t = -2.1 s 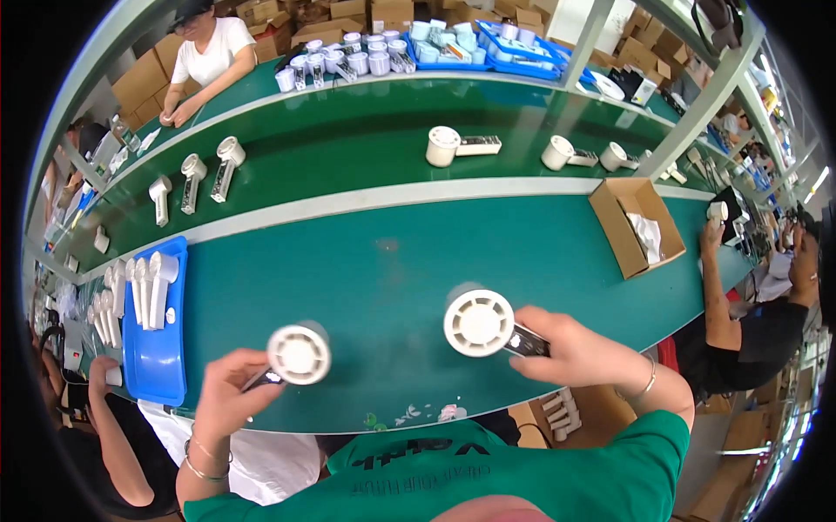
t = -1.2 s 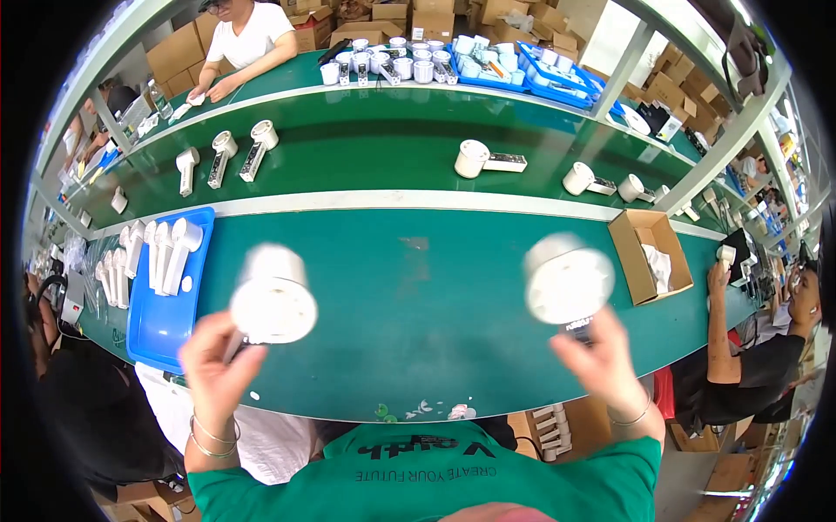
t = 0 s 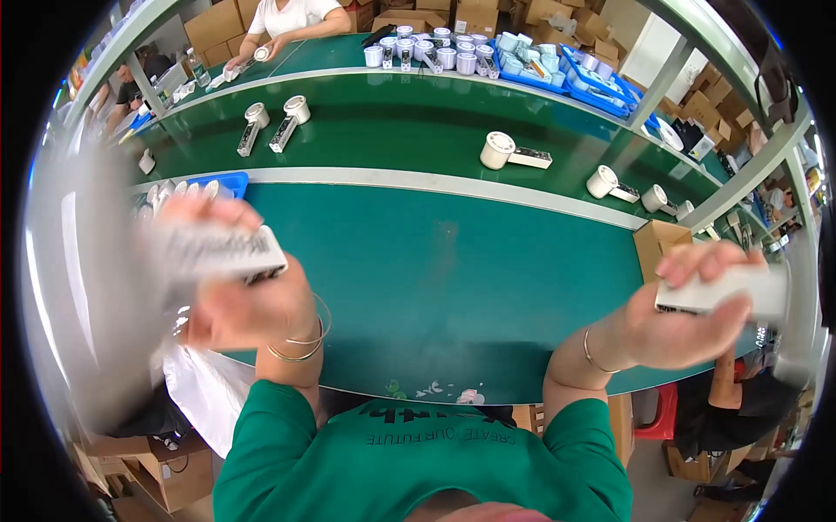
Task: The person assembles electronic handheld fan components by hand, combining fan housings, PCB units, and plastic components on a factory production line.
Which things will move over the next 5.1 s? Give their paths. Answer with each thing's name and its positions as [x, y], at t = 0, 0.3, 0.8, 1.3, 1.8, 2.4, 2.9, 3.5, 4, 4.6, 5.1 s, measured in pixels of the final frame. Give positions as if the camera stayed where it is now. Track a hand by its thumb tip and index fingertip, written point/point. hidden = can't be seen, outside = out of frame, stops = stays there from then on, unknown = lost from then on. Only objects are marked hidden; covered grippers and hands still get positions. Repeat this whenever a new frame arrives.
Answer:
white handheld fan with exposed circuit board: [144, 268] [146, 422] [312, 98] [363, 110] [362, 103] [351, 112] stops
white handheld fan with exposed circuit board: [764, 300] [717, 449] [562, 101] [415, 110] [414, 105] [404, 113] stops
white handheld fan with exposed circuit board: [508, 153] [508, 153] [508, 153] [508, 153] [508, 153] [482, 140] [493, 157] [416, 188] stops
white handheld fan with exposed circuit board: [609, 185] [609, 185] [609, 185] [609, 185] [609, 185] [609, 185] [609, 185] [561, 158] [459, 195] [475, 192] [474, 195]
left hand: [169, 365]/[141, 273] [171, 441]/[107, 362] [329, 126]/[316, 99] [380, 129]/[373, 115] [373, 119]/[363, 117] [420, 129]/[421, 133] [458, 164]/[467, 176] [415, 208]/[417, 206] [410, 206]/[418, 204] [414, 211]/[419, 205] [417, 213]/[421, 206]
right hand: [743, 359]/[758, 296] [712, 424]/[758, 358] [612, 140]/[582, 132] [498, 137]/[484, 137] [412, 125]/[422, 132] [506, 163]/[501, 157] [525, 160]/[523, 153] [568, 187]/[578, 183] [475, 214]/[469, 215] [480, 216]/[474, 217] [481, 219]/[476, 219]

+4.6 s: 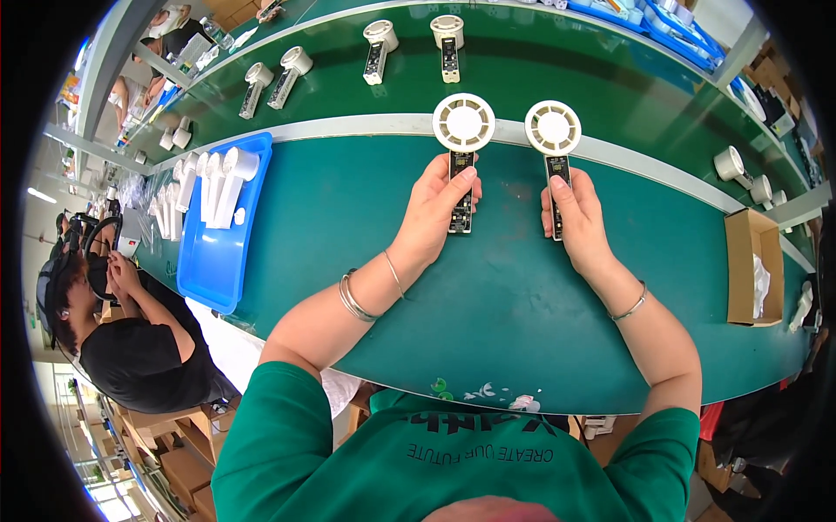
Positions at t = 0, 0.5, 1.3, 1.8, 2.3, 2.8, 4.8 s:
left hand: [470, 169]/[477, 160] [474, 172]/[480, 160] [482, 181]/[477, 166] [477, 179]/[477, 160] unknown
right hand: [556, 178]/[548, 177] [557, 182]/[551, 180] [553, 185]/[550, 181] [553, 186]/[550, 182] [551, 187]/[548, 181] [555, 184]/[550, 181] [545, 191]/[547, 182]

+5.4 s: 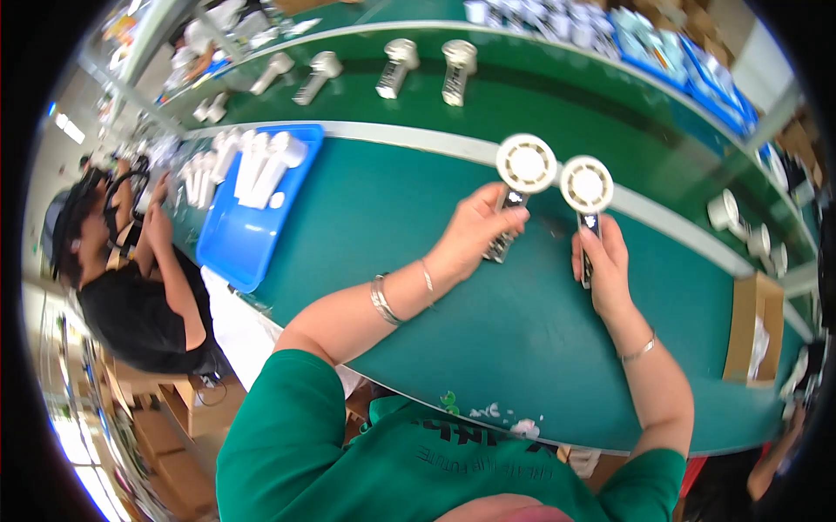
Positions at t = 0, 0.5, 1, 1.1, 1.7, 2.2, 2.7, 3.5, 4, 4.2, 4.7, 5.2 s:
white handheld fan with exposed circuit board: [517, 188] [445, 123] [313, 209] [402, 237] [127, 313] [409, 287] [416, 327] [379, 296] [323, 216] [116, 295] [453, 162] [418, 164]
white handheld fan with exposed circuit board: [588, 209] [737, 240] hidden hidden [802, 304] [609, 331] [606, 361] [715, 376] [785, 338] hidden [735, 227] [798, 305]
left hand: [523, 213]/[521, 202] [443, 182]/[438, 138] [324, 294]/[290, 204] [385, 316]/[375, 230] [207, 370]/[173, 325] [379, 317]/[394, 276] [379, 341]/[402, 310] [328, 347]/[341, 291] [301, 307]/[296, 249] [158, 347]/[135, 293] [394, 267]/[392, 185] [393, 253]/[379, 200]
right hand: [582, 230]/[580, 224] [670, 230]/[682, 213] [759, 329]/[768, 308] [745, 375]/[757, 356] [708, 332]/[720, 319] [631, 372]/[641, 342] [625, 399]/[633, 382] [676, 429]/[702, 399] [702, 392]/[723, 364] [801, 373]/[795, 367] [682, 310]/[694, 290] [718, 365]/[731, 347]

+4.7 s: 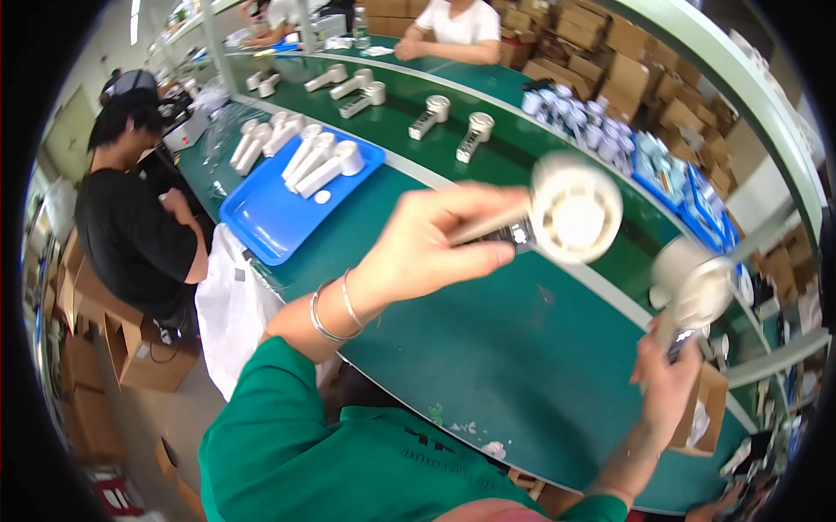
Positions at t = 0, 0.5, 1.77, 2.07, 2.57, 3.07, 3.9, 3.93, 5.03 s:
white handheld fan with exposed circuit board: [551, 217] [513, 210] [271, 246] [290, 176] [569, 159] [571, 174] [545, 176] [542, 181] [520, 147]
white handheld fan with exposed circuit board: [688, 298] [730, 343] [773, 361] [735, 462] [731, 265] [651, 221] [601, 217] [595, 224] [599, 192]
white handheld fan with exposed circuit board: [675, 294] [675, 294] [675, 294] [675, 294] [675, 294] [675, 294] [675, 294] [675, 294] [649, 285]
left hand: [492, 267]/[506, 217] [473, 263]/[472, 224] [339, 334]/[319, 212] [284, 319]/[305, 176] [552, 198]/[537, 154] [555, 196]/[551, 170] [541, 199]/[532, 184] [540, 201]/[531, 188] [535, 160]/[532, 153]
right hand: [647, 349]/[655, 338] [672, 381]/[680, 373] [737, 353]/[732, 357] [732, 366]/[737, 361] [697, 270]/[696, 267] [647, 247]/[633, 240] [595, 239]/[588, 243] [586, 240]/[581, 245] [663, 279]/[661, 267]

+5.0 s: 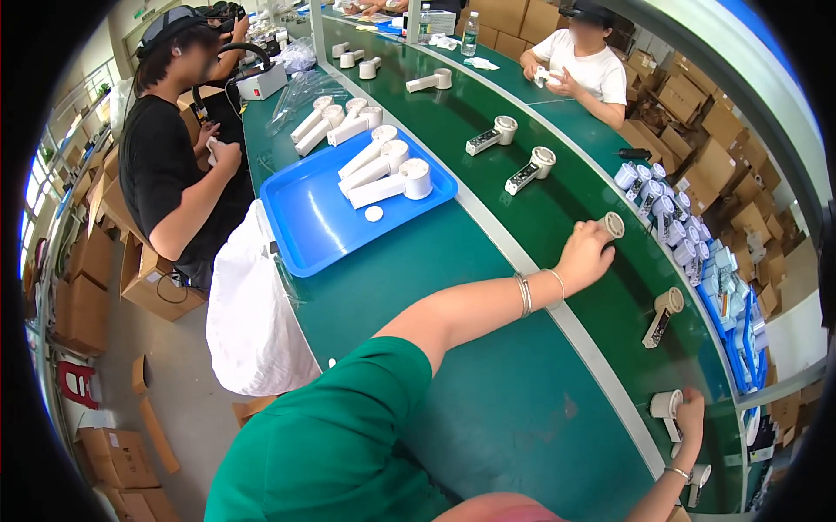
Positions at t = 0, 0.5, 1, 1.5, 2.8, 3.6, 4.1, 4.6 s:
white handheld fan with exposed circuit board: [669, 411] [677, 394] [614, 414] [608, 406] [585, 397] [589, 397] [594, 405] [596, 407]
white handheld fan with exposed circuit board: [694, 472] [694, 472] [694, 472] [680, 451] [605, 416] [603, 421] stops
left hand: [611, 250]/[610, 241] [627, 391]/[618, 386] [587, 394]/[584, 403] [579, 401]/[580, 401] [566, 386]/[564, 390] [561, 386]/[565, 383] stops
right hand: [684, 407]/[687, 394] [668, 395]/[670, 394] [613, 429]/[629, 413] [676, 465]/[681, 460] [595, 418]/[589, 411] [589, 424]/[590, 411] stops

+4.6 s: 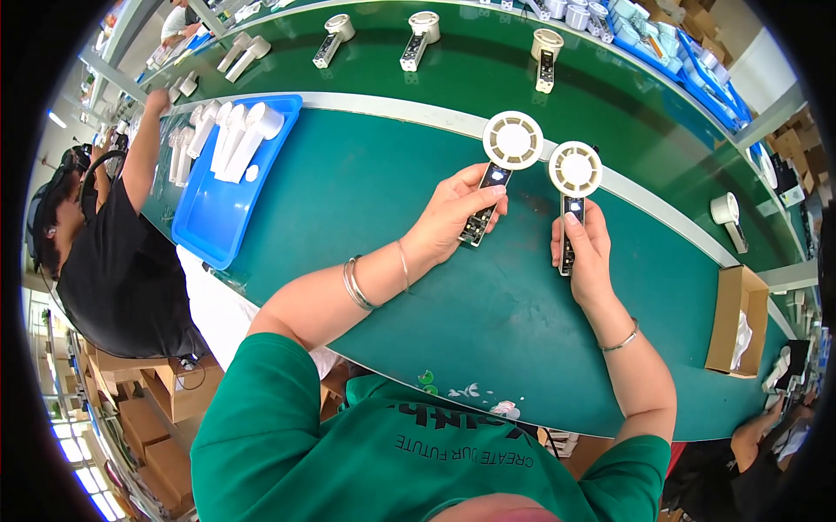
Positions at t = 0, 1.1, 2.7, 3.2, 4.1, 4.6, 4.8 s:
white handheld fan with exposed circuit board: [573, 196] [591, 201] [578, 197] [580, 198] [584, 193] [588, 193] [591, 193]
right hand: [572, 214]/[565, 204] [577, 222]/[580, 198] [571, 221]/[567, 200] [572, 221]/[570, 200] [577, 215]/[574, 198] [580, 213]/[578, 196] [581, 213]/[582, 194]

